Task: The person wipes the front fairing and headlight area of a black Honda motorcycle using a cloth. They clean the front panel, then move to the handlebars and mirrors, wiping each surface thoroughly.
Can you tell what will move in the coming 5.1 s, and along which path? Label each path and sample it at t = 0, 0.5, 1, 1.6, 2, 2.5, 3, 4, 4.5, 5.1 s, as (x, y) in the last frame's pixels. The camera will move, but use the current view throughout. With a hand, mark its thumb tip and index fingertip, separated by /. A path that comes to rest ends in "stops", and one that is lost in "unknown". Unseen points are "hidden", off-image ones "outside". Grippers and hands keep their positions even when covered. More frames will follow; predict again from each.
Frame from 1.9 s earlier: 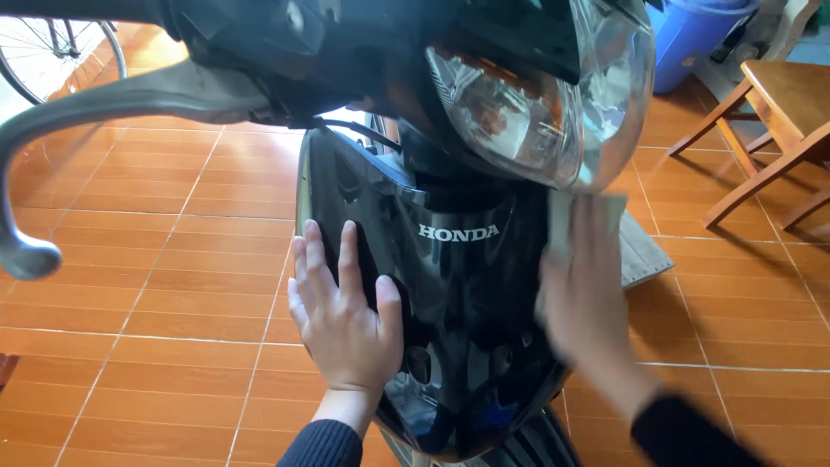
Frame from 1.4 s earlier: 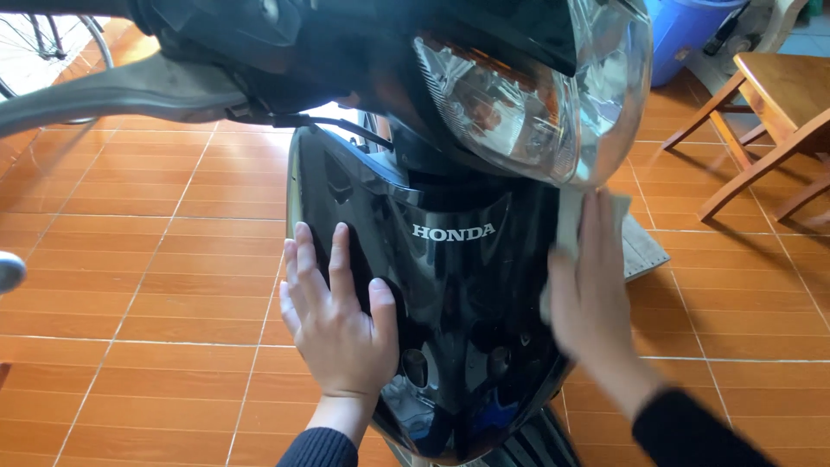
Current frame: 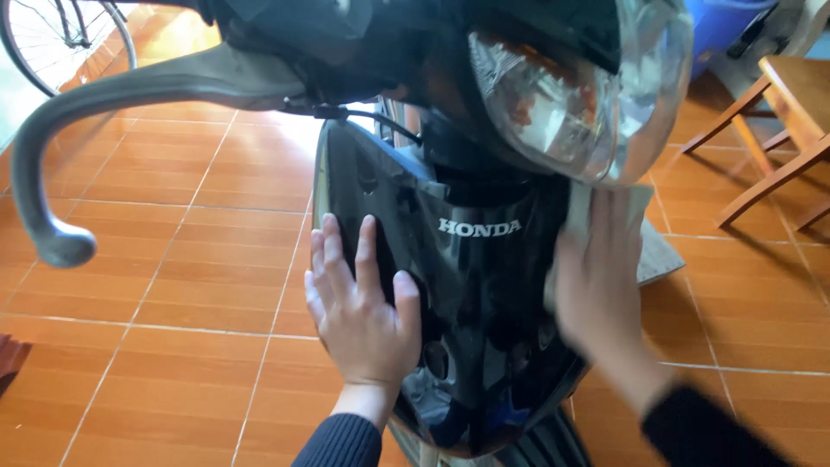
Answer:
beige cleaning cloth: (600, 233) (592, 237) (582, 228) (588, 223) (603, 236) (607, 335) (596, 361) (508, 318) (565, 293) (566, 249)
right hand: (567, 243)/(586, 193) (561, 265)/(583, 210) (558, 236)/(571, 183) (574, 217)/(579, 180) (590, 250)/(605, 185) (589, 346)/(623, 281) (599, 347)/(630, 313) (491, 371)/(488, 297) (533, 327)/(563, 253) (516, 287)/(538, 213)

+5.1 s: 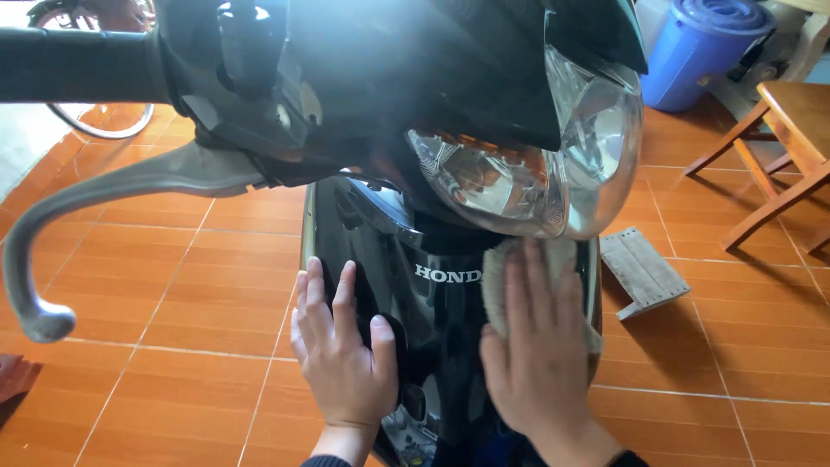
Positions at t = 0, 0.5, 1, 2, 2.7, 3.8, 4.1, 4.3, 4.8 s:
beige cleaning cloth: (534, 296) (495, 338) (526, 345) outside outside outside outside outside outside
left hand: (375, 323)/(349, 269) (377, 322)/(350, 266) (385, 318)/(349, 262) (588, 65)/(577, 34) outside outside outside outside (603, 40)/outside
right hand: (488, 332)/(507, 260) (476, 392)/(457, 323) (493, 350)/(500, 345) (527, 92)/outside (578, 170)/outside (569, 179)/outside (564, 174)/outside (571, 169)/outside (591, 156)/outside

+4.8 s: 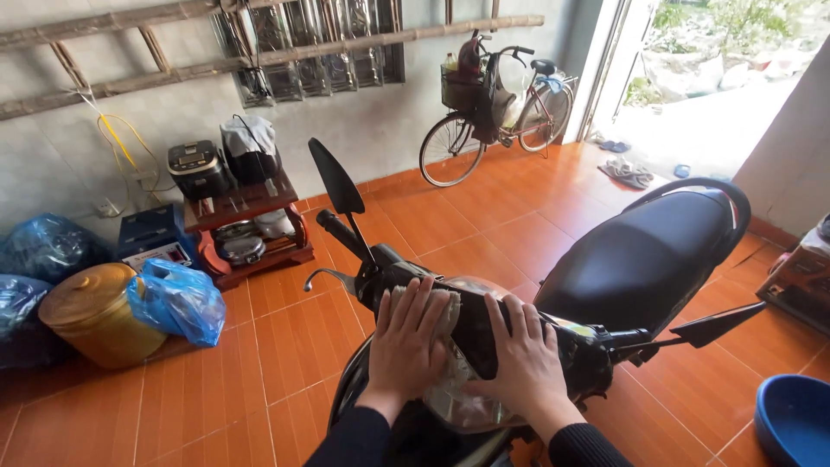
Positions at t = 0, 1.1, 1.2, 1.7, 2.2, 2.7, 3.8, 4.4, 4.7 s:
beige cleaning cloth: (428, 322) (411, 304) (412, 292) (416, 282) (413, 279) (414, 274) (413, 287) (411, 295) (418, 275)
left hand: (437, 339)/(447, 295) (432, 340)/(428, 292) (432, 320)/(429, 275) (436, 305)/(434, 265) (438, 297)/(438, 266) (438, 290)/(434, 263) (443, 306)/(436, 277) (441, 315)/(429, 277) (446, 267)/(438, 280)
right hand: (464, 390)/(490, 296) (467, 394)/(520, 301) stops

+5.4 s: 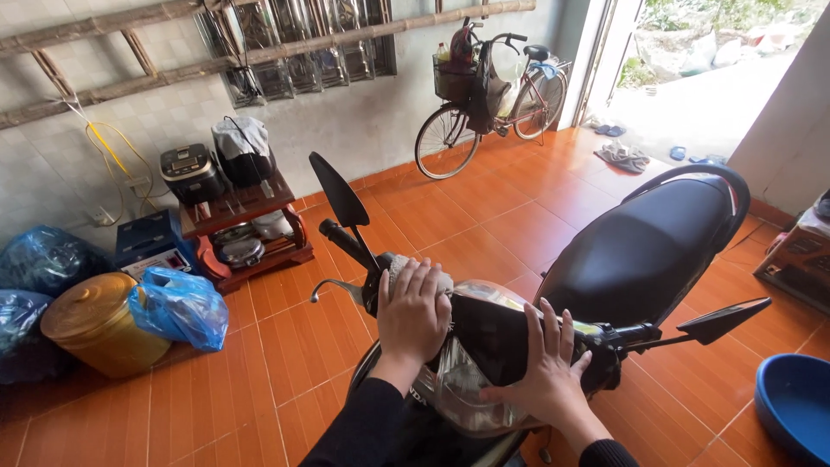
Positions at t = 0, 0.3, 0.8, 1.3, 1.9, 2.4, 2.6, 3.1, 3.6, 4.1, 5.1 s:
beige cleaning cloth: (418, 285) (423, 331) (417, 319) (414, 323) (426, 299) (429, 300) (429, 306) (438, 320) (461, 308) (451, 310) (415, 303)
left hand: (444, 301)/(438, 269) (452, 356)/(442, 314) (443, 347)/(430, 309) (414, 310)/(415, 319) (457, 316)/(456, 280) (458, 314)/(463, 281) (465, 327)/(467, 294) (468, 338)/(481, 301) (501, 313)/(490, 292) (477, 325)/(487, 295) (447, 312)/(447, 277)
right hand: (479, 400)/(529, 307) (476, 397)/(527, 306) (478, 398)/(528, 306) (478, 398)/(527, 306) (479, 398)/(528, 307) (478, 398)/(527, 306) (479, 398)/(527, 306) (476, 399)/(528, 306) (479, 399)/(530, 306) (479, 399)/(528, 306) (506, 406)/(555, 310)

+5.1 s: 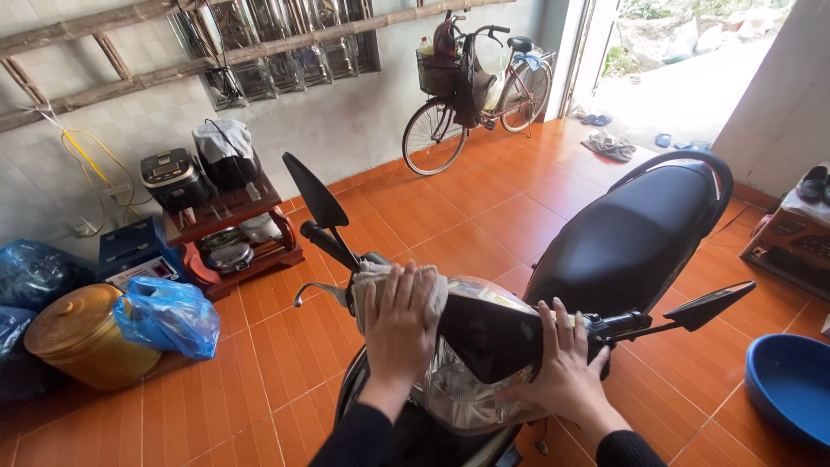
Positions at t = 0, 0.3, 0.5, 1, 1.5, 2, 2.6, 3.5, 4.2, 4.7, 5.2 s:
beige cleaning cloth: (399, 301) (416, 309) (477, 335) (473, 345) (451, 346) (405, 288) (408, 326) (415, 309) (408, 309) (405, 311) (403, 303)
left hand: (432, 308)/(431, 273) (458, 324)/(453, 286) (513, 357)/(516, 307) (511, 388)/(527, 346) (465, 381)/(492, 351) (429, 299)/(432, 260) (443, 358)/(442, 310) (448, 326)/(449, 289) (443, 336)/(439, 295) (440, 327)/(434, 289) (437, 316)/(433, 280)

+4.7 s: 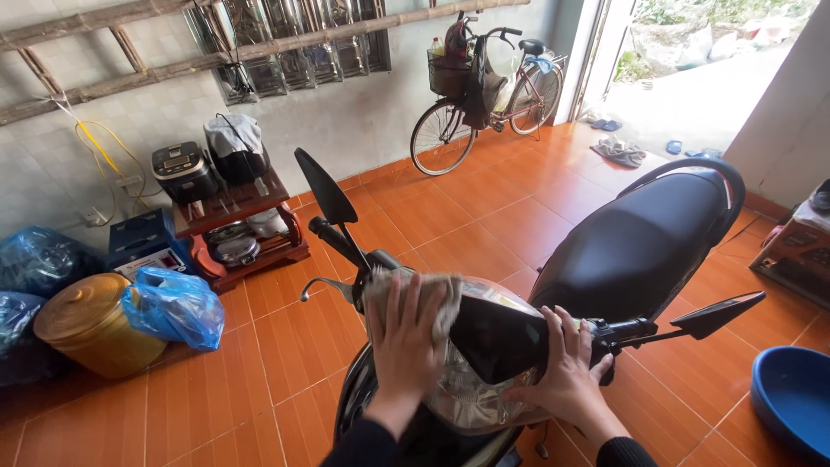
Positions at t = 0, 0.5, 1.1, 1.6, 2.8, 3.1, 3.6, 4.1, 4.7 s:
beige cleaning cloth: (411, 311) (409, 303) (408, 302) (416, 308) (473, 389) (488, 365) (491, 382) (493, 382) (510, 395)
left hand: (446, 328)/(441, 290) (443, 317)/(440, 281) (442, 316)/(441, 281) (450, 322)/(450, 286) (450, 351)/(461, 353) (510, 392)/(498, 359) (469, 360)/(484, 391) (413, 333)/(417, 346) (494, 360)/(486, 359)
right hand: (500, 400)/(542, 311) (502, 401)/(544, 311) (501, 401)/(544, 312) (502, 401)/(545, 312) (497, 382)/(480, 379) (498, 392)/(498, 358) (496, 377)/(494, 361) (570, 342)/(555, 339) (517, 357)/(509, 378)

